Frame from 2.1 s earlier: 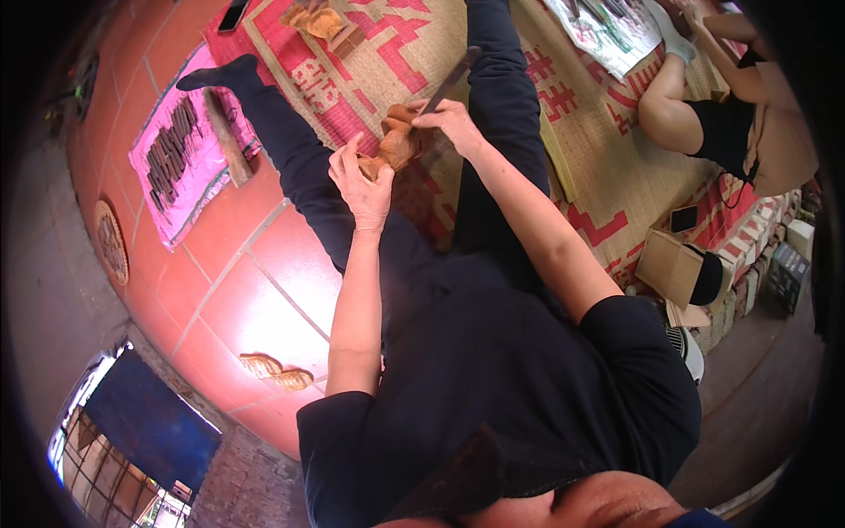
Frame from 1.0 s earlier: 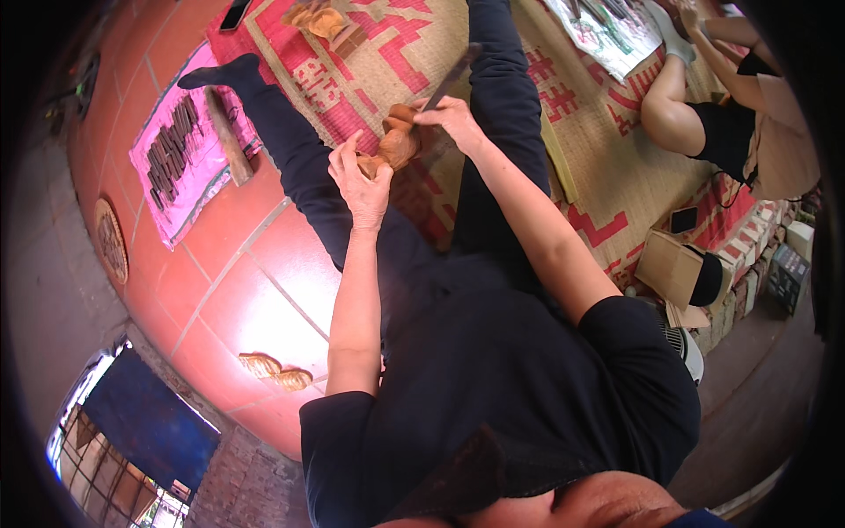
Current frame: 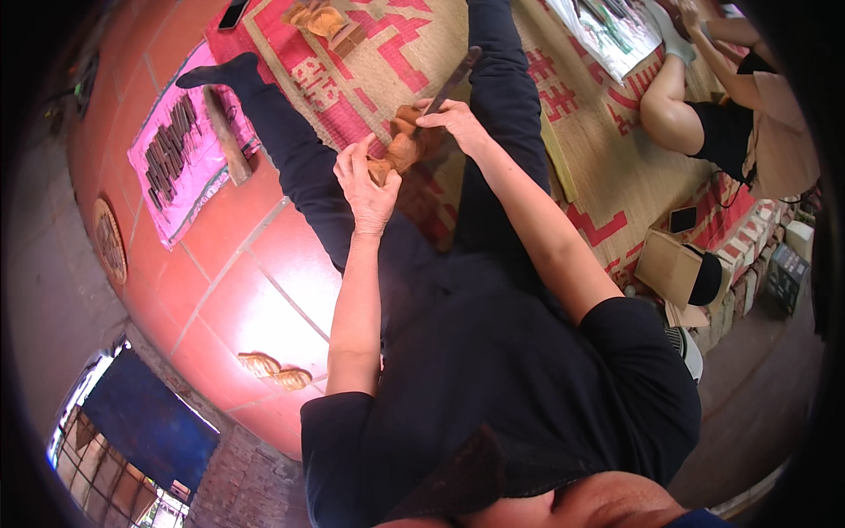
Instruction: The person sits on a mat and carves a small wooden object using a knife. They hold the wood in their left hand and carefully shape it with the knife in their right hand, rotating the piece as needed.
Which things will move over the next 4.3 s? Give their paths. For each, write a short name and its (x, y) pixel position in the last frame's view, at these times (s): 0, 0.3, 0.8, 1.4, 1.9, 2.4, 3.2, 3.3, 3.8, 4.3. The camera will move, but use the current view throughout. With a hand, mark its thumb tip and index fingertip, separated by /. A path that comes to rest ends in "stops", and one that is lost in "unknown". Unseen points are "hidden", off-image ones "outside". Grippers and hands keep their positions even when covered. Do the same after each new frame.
left hand: (391, 174)/(373, 137) (394, 176)/(379, 140) (400, 172)/(388, 135) (390, 175)/(373, 140) (395, 173)/(380, 137) (393, 173)/(376, 139) (397, 173)/(383, 138) (399, 172)/(386, 137) (402, 173)/(390, 138) (404, 173)/(393, 139)

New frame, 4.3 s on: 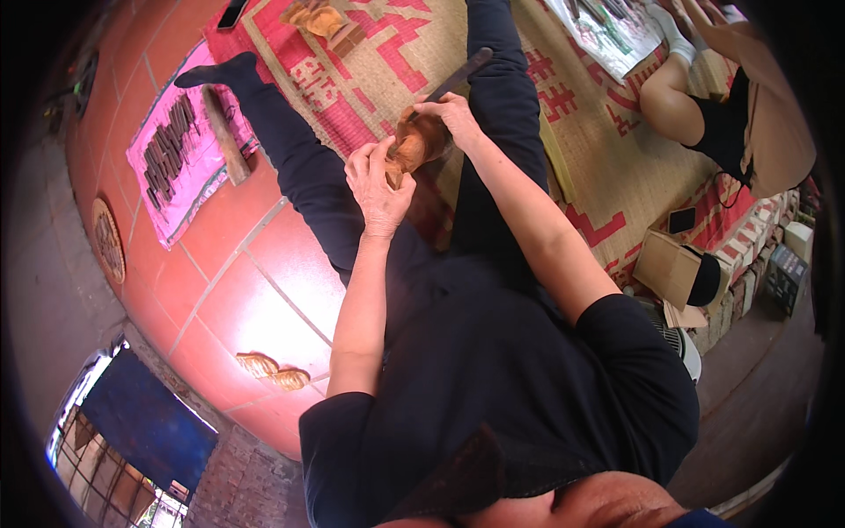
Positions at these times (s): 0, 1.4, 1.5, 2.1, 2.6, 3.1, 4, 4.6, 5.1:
left hand: (403, 175)/(393, 140) (404, 181)/(396, 147) (404, 181)/(395, 146) (394, 178)/(382, 144) (383, 173)/(367, 139) stops

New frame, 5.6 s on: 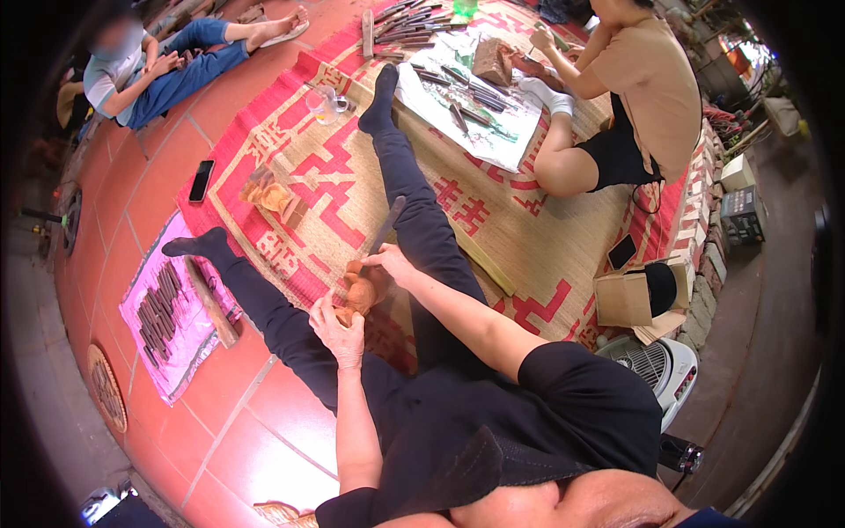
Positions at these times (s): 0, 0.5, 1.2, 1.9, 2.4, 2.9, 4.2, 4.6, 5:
left hand: (354, 316)/(332, 292) (357, 316)/(337, 290) (362, 315)/(344, 289) (368, 317)/(352, 289) (367, 318)/(350, 291) (358, 319)/(339, 294) (372, 316)/(347, 284) (374, 313)/(346, 281) (371, 316)/(331, 288)

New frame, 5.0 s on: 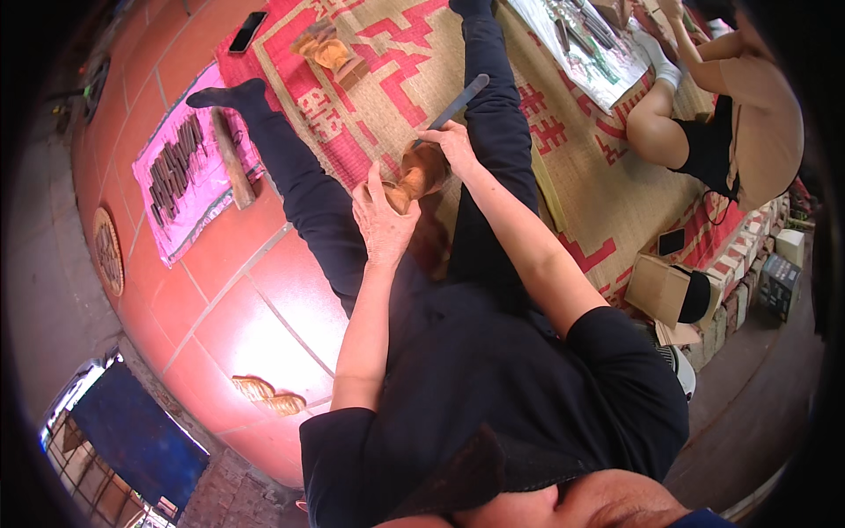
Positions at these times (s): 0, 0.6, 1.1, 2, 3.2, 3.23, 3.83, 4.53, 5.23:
small carved wooden figurine: (416, 177) (393, 164) (395, 162) (392, 175) (395, 174) (395, 174) (393, 175) (398, 179) (404, 179)
left hand: (411, 203)/(376, 162) (385, 214)/(412, 175) (419, 171)/(377, 151) (398, 193)/(357, 169) (402, 196)/(363, 172) (402, 196)/(362, 172) (403, 197)/(363, 174) (411, 203)/(375, 176) (416, 206)/(382, 177)

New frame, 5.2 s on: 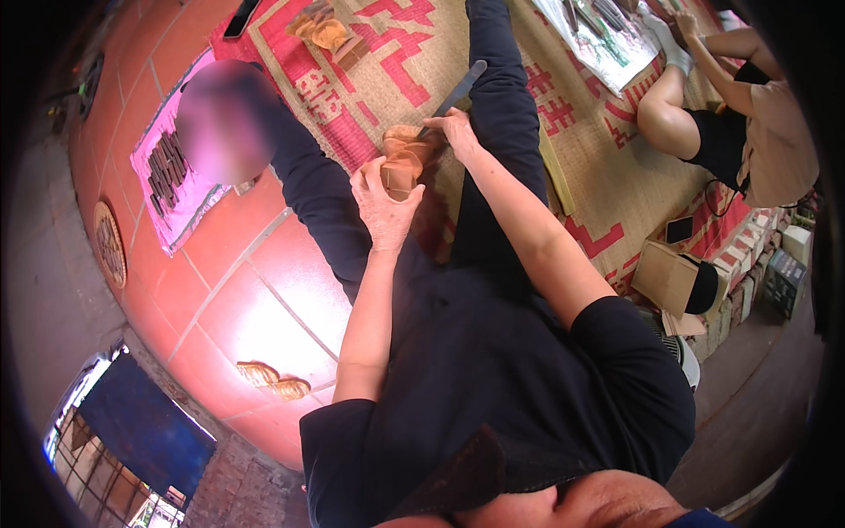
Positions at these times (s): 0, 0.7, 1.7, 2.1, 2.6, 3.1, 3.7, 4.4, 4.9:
small carved wooden figurine: (407, 161) (410, 164) (397, 161) (395, 161) (399, 158) (398, 157) (393, 157) (392, 150) (389, 151)
left hand: (419, 189)/(384, 159) (425, 196)/(393, 163) (412, 188)/(375, 159) (408, 186)/(371, 158) (411, 183)/(374, 155) (408, 182)/(367, 156) (404, 179)/(361, 154) (400, 173)/(355, 154) (397, 172)/(352, 155)

